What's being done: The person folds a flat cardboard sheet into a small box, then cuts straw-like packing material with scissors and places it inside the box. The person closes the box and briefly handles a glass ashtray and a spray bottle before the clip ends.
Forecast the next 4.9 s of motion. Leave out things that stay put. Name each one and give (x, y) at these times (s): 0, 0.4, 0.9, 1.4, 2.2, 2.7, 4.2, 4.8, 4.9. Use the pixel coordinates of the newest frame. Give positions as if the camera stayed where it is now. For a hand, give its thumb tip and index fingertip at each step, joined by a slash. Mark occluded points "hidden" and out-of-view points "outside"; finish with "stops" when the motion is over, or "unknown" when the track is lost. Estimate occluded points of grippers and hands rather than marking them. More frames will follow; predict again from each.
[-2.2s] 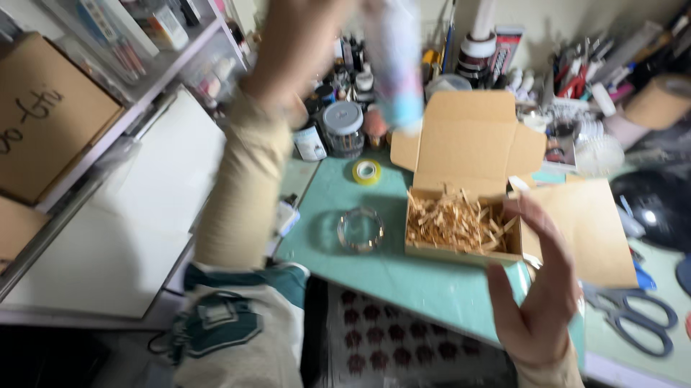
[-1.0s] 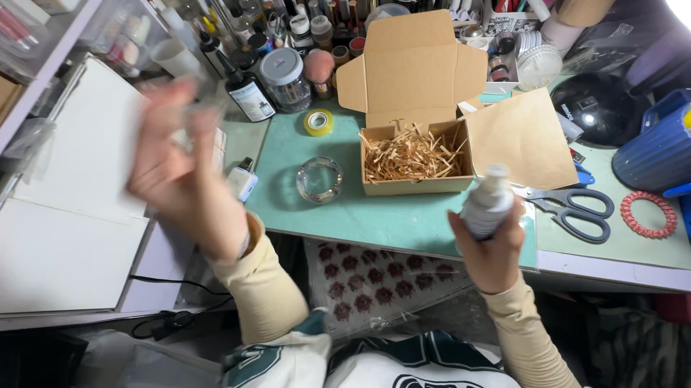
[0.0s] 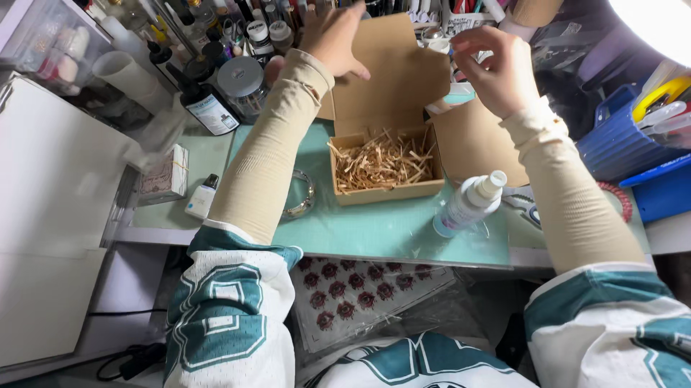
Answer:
cardboard box with paper shreds: (384, 131) (402, 154) (401, 159) (404, 160) (415, 158) (386, 128) stops
round translucent plastic container: (346, 21) (346, 21) (346, 21) (346, 21) outside (316, 71) (383, 166) (388, 162) (387, 162)
left hand: (366, 66)/(361, 6) (382, 124)/(383, 117) (385, 177)/(387, 166) (387, 187)/(389, 176) (416, 172)/(406, 131) (368, 140)/(314, 22) (398, 209)/(359, 107) (400, 210)/(358, 109) (403, 210)/(353, 109)
right hand: (459, 56)/(456, 43) (480, 40)/(475, 33) (404, 75)/(398, 68) (389, 73)/(380, 70) (359, 32)/outside (390, 144)/(364, 56) (412, 171)/(387, 149) (408, 147)/(394, 136) (404, 150)/(394, 132)

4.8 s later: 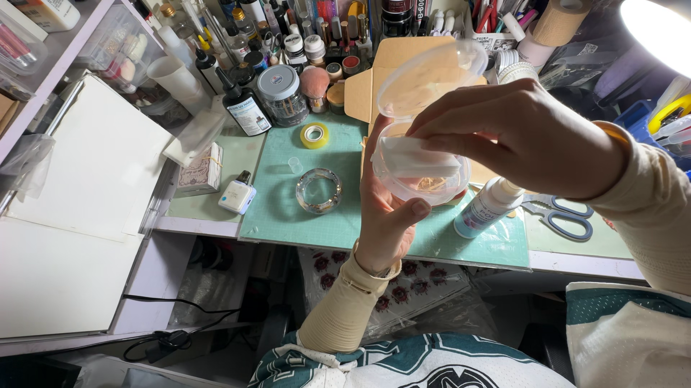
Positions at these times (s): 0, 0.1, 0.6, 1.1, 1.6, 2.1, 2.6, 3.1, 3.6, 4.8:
round translucent plastic container: (421, 157) (419, 158) (406, 158) (360, 10) (385, 46) (402, 59) (383, 50) stops
white square wipe: (416, 157) (412, 158) (443, 211) (500, 61) (462, 66) (474, 70) (585, 41) (428, 257) (419, 233) (630, 90)
left hand: (427, 206)/(385, 115) (429, 207)/(380, 115) (389, 166)/(391, 133) (364, 20)/outside (371, 39)/(382, 33) (387, 71)/(399, 53) (356, 58)/(351, 48) (413, 259)/(422, 253) (402, 236)/(404, 233) (429, 68)/(429, 41)
right hand: (435, 149)/(421, 138) (431, 151)/(422, 134) (457, 182)/(435, 163) (497, 40)/(489, 34) (468, 57)/(465, 54) (486, 62)/(487, 60) (557, 83)/(554, 69) (532, 218)/(591, 190) (489, 213)/(567, 183) (585, 125)/(594, 116)

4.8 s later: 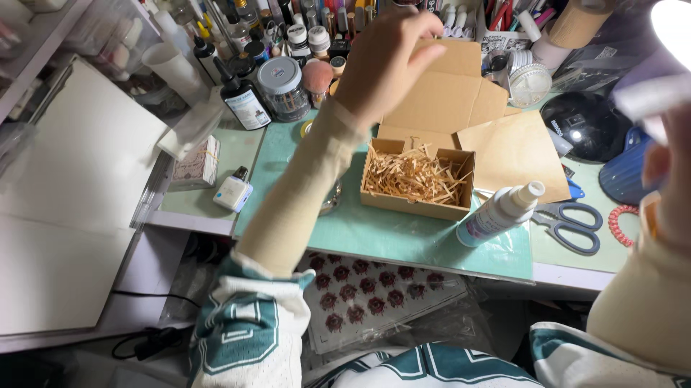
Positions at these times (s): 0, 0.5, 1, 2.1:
cardboard box with paper shreds: (425, 138) (423, 153) (424, 169) (418, 160)
round translucent plastic container: (390, 45) (390, 45) (390, 45) (401, 35)
white square wipe: (650, 99) (523, 45) (466, 63) outside
left hand: (437, 66)/(439, 37) (419, 82)/(426, 64) (416, 139)/(421, 121) (410, 54)/(390, 21)
right hand: (600, 134)/(609, 125) (517, 60)/(526, 59) (470, 71)/(472, 61) (463, 7)/outside

